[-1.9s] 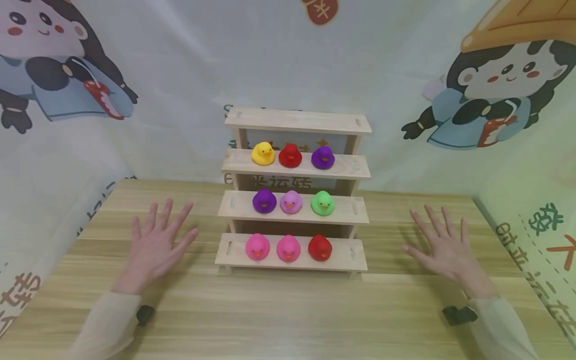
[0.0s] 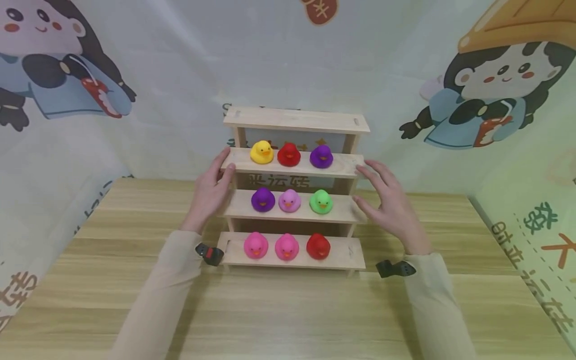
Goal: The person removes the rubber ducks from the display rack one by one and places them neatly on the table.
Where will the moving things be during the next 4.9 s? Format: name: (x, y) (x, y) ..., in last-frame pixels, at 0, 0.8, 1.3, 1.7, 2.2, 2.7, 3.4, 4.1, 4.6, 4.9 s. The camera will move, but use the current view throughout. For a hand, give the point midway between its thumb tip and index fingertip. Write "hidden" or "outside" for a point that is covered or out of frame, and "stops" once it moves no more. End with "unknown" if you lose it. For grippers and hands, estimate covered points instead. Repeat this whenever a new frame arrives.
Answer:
purple rubber duck: (321, 157) (321, 157) (321, 158) (321, 158) (323, 160) (329, 162) (351, 168) (374, 175) (385, 181) (388, 186)
right hand: (344, 182) (319, 162) (316, 153) (315, 155) (315, 156) (322, 157) (343, 162) (364, 167) (375, 174) (377, 179)

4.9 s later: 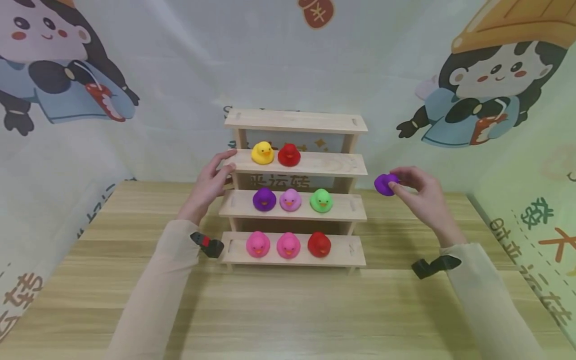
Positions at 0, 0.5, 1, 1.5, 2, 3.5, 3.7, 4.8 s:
purple rubber duck: (386, 184) (385, 193) (385, 202) (380, 211) (376, 218) (372, 221) stops
right hand: (376, 178) (375, 186) (374, 196) (370, 206) (366, 212) (367, 206) (367, 204) (361, 187)

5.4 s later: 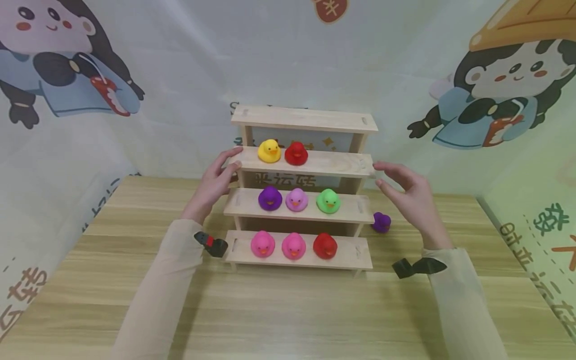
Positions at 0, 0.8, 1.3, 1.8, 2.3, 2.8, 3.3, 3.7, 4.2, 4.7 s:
red rubber duck: (296, 154) (296, 154) (296, 154) (296, 154) (296, 154) (297, 156) (301, 159) (303, 161) (306, 166) (313, 173)
right hand: (363, 174) (339, 166) (323, 159) (303, 152) (292, 149) (290, 153) (294, 155) (296, 156) (300, 162) (307, 170)

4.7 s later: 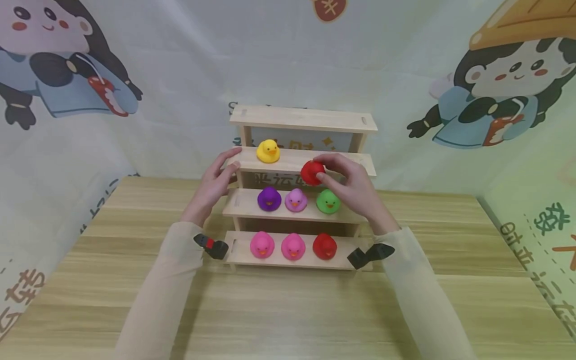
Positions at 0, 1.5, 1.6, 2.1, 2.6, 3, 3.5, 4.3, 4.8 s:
red rubber duck: (312, 173) (368, 185) (374, 187) (395, 199) (400, 210) (400, 216) (399, 221) stops
right hand: (306, 170) (360, 183) (366, 184) (388, 194) (392, 206) (392, 209) (390, 213) (392, 209) (393, 197)

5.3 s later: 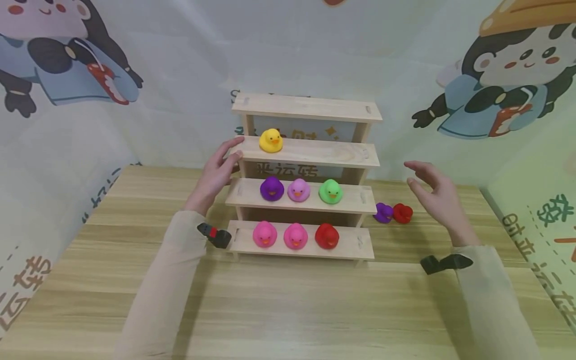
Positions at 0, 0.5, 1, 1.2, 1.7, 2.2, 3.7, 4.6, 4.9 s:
yellow rubber duck: (271, 141) (271, 141) (271, 141) (271, 141) (271, 141) (271, 141) (285, 148) (328, 155) (339, 157)
right hand: (391, 171) (373, 158) (340, 151) (329, 149) (305, 140) (273, 135) (279, 144) (319, 150) (331, 152)

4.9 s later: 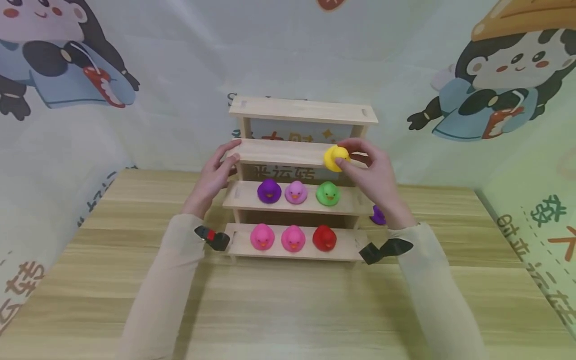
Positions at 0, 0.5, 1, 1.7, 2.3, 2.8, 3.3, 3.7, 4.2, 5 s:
yellow rubber duck: (336, 159) (353, 166) (384, 167) (426, 176) (434, 195) (427, 207) (420, 214) stops
right hand: (328, 155) (343, 161) (373, 163) (412, 171) (420, 189) (413, 200) (406, 208) (407, 210) (411, 203) (398, 191)

